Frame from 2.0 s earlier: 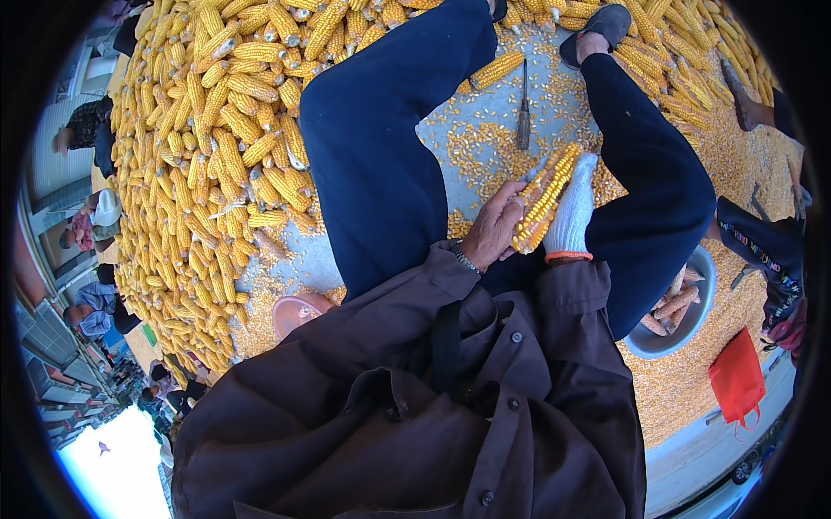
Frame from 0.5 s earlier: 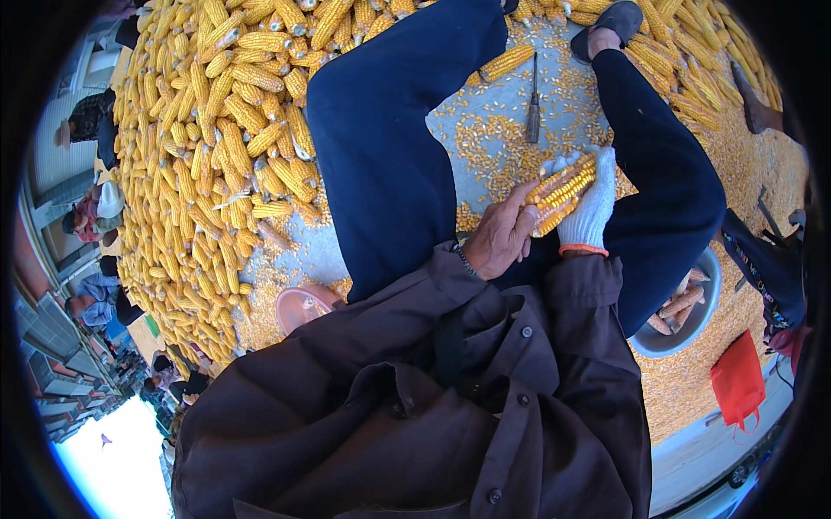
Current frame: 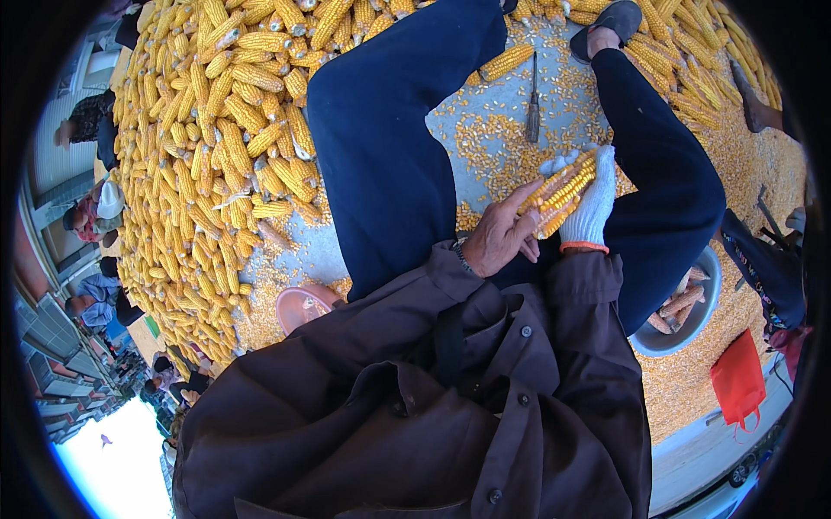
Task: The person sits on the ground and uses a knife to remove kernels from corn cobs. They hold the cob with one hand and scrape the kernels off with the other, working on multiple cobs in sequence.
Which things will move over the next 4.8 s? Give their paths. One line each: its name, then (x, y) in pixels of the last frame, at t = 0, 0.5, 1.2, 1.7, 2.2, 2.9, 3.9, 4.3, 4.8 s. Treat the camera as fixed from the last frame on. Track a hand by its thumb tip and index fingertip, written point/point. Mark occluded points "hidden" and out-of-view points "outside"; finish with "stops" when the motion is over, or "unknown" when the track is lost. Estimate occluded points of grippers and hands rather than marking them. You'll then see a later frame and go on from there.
partly shelled yellow corn cob: (560, 196) (562, 196) (554, 196) (557, 195) (557, 196) (554, 198) (532, 195) (524, 172) (537, 189)
left hand: (536, 212)/(541, 185) (538, 222)/(543, 185) (541, 224)/(542, 191) (538, 221)/(538, 196) (532, 211)/(541, 191) (540, 239)/(547, 193) (525, 168)/(543, 178) (509, 154)/(527, 158) (528, 167)/(536, 170)
right hand: (610, 151)/(580, 155) (610, 149)/(577, 155) (599, 148)/(566, 155) (603, 148)/(568, 154) (604, 151)/(574, 152) (600, 145)/(565, 151) (565, 149)/(558, 144) (519, 183)/(545, 166) (554, 165)/(560, 160)

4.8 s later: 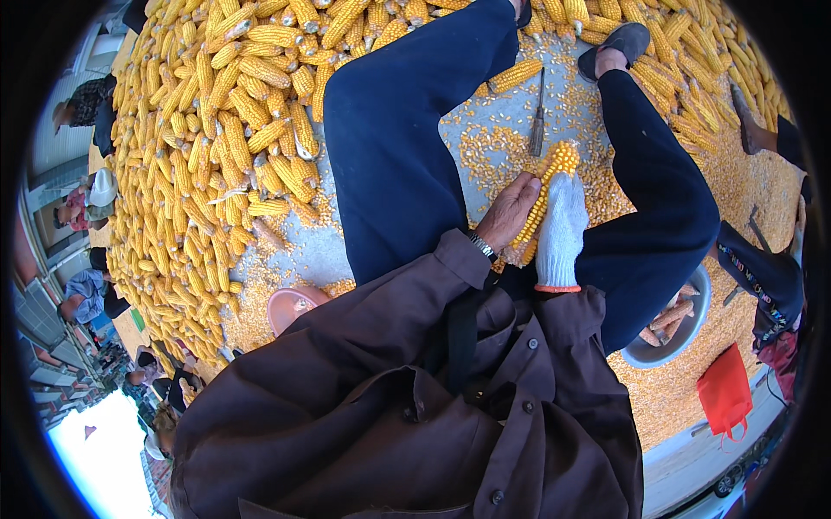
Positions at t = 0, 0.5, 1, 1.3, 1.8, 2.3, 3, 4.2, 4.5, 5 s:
partly shelled yellow corn cob: (541, 202) (545, 209) (546, 215) (548, 218) (549, 217) (551, 220) (537, 197) (569, 200) (574, 201) (578, 204)
left hand: (535, 181)/(541, 184) (542, 187)/(543, 190) (547, 191)/(549, 192) (549, 197)/(551, 192) (556, 202)/(548, 193) (557, 208)/(545, 195) (536, 180)/(528, 182) (564, 254)/(550, 183) (559, 243)/(560, 188) (561, 239)/(563, 194)
right hand: (560, 180)/(564, 175) (581, 181)/(569, 171) (590, 171)/(566, 164) (599, 167)/(572, 159) (586, 176)/(579, 163) (595, 179)/(582, 168) (564, 208)/(557, 196) (596, 208)/(568, 191) (598, 207)/(573, 191) (602, 210)/(579, 195)

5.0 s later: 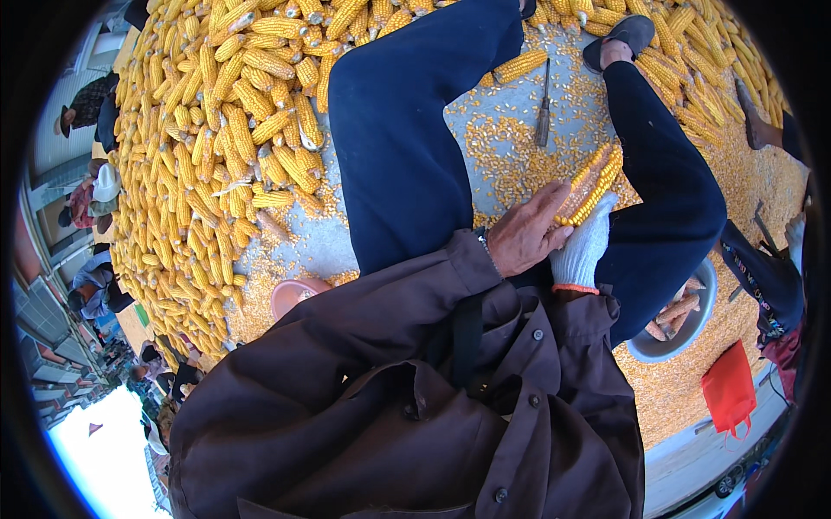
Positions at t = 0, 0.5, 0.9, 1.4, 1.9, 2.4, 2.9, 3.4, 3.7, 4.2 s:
partly shelled yellow corn cob: (586, 192) (586, 192) (548, 186) (524, 166) (519, 163) (521, 165) (529, 170) (538, 173) (538, 178) (543, 185)
left hand: (568, 226)/(570, 181) (563, 205)/(559, 177) (550, 165)/(554, 167) (521, 145)/(523, 145) (514, 142)/(518, 144) (513, 145)/(516, 147) (526, 149)/(538, 156) (531, 153)/(535, 170) (531, 153)/(533, 171) (538, 161)/(538, 176)
right hand: (609, 198)/(586, 184) (611, 198)/(590, 180) (573, 184)/(554, 175) (521, 196)/(549, 173) (525, 194)/(547, 169) (544, 191)/(551, 175) (543, 188)/(545, 178) (548, 185)/(550, 180) stops

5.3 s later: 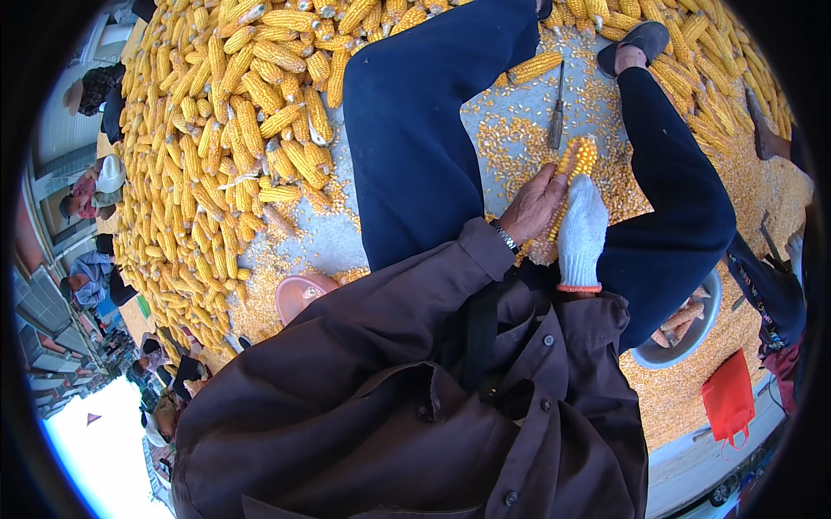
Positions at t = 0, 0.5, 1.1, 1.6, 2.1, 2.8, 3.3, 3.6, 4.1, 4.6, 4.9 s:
partly shelled yellow corn cob: (562, 197) (566, 201) (562, 197) (557, 185) (552, 176) (548, 174) (552, 181) (551, 180) (554, 185) (553, 186) (548, 175)
left hand: (563, 178)/(557, 167) (566, 184)/(557, 171) (559, 173)/(562, 183) (558, 168)/(551, 178) (548, 157)/(542, 169) (539, 145)/(543, 165) (545, 154)/(547, 169) (542, 150)/(557, 163) (550, 157)/(552, 173) (550, 156)/(548, 172) (539, 146)/(539, 165)
right hand: (578, 180)/(572, 190) (581, 185)/(581, 182) (587, 189)/(586, 186) (573, 198)/(573, 195) (561, 204)/(564, 194) (555, 214)/(549, 206) (544, 222)/(547, 203) (557, 202)/(562, 185) (563, 196)/(563, 191) (558, 202)/(565, 191) (538, 227)/(543, 207)

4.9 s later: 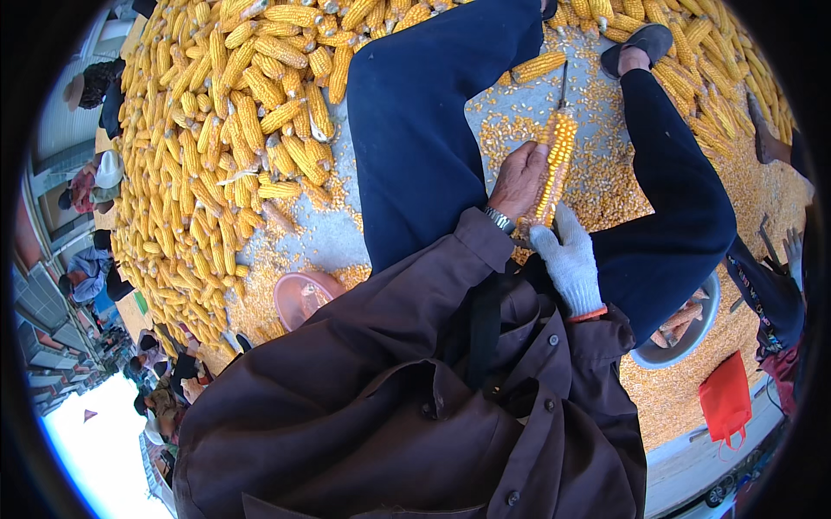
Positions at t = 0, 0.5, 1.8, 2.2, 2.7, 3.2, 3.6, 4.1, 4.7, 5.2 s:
partly shelled yellow corn cob: (551, 174) (550, 169) (571, 223) (574, 223) (584, 224) (576, 228) (567, 222) stops
left hand: (542, 145)/(542, 163) (564, 172)/(545, 152) (591, 216)/(575, 205) (591, 211)/(574, 213) (589, 241)/(581, 197) (580, 200)/(575, 188) (584, 214)/(576, 196) (578, 203)/(569, 192) (578, 199)/(567, 202) (576, 199)/(554, 188)
right hand: (540, 226)/(545, 206) (546, 221)/(552, 206) (634, 172)/(603, 168) (636, 170)/(605, 163) (652, 183)/(617, 171) (643, 178)/(607, 170) (624, 182)/(601, 161) (599, 194)/(598, 185) (604, 195)/(598, 184) (608, 194)/(583, 179)

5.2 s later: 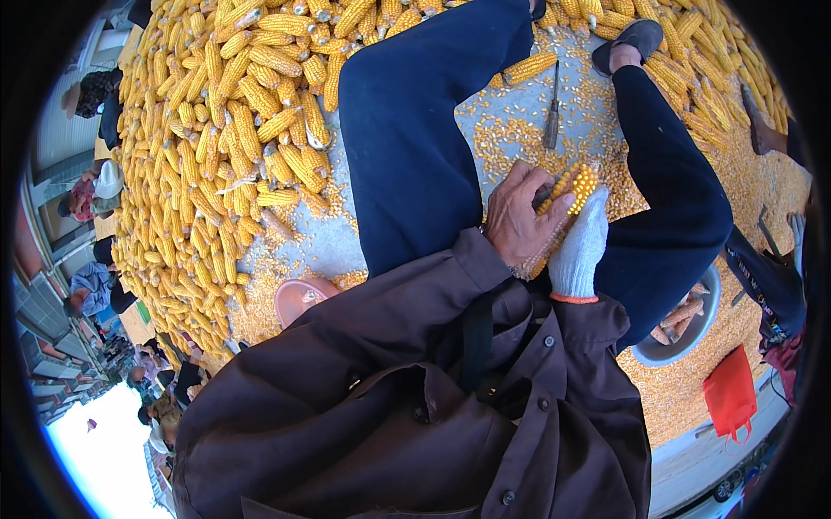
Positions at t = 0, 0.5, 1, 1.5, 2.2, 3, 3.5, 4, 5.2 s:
partly shelled yellow corn cob: (556, 221) (540, 226) (537, 228) (534, 230) (534, 229) (531, 230) (532, 230) (535, 228) (539, 237)
left hand: (569, 199)/(548, 189) (556, 186)/(559, 164) (544, 181)/(556, 166) (550, 180)/(554, 173) (544, 178)/(549, 170) (540, 173)/(543, 169) (545, 174)/(547, 164) (550, 189)/(549, 165) (570, 223)/(569, 179)
right hand: (601, 193)/(577, 178) (581, 197)/(564, 183) (573, 201)/(560, 187) (568, 200)/(552, 189) (569, 198)/(554, 188) (561, 199)/(551, 190) (561, 199)/(553, 192) (563, 203)/(562, 193) (581, 192)/(572, 187)

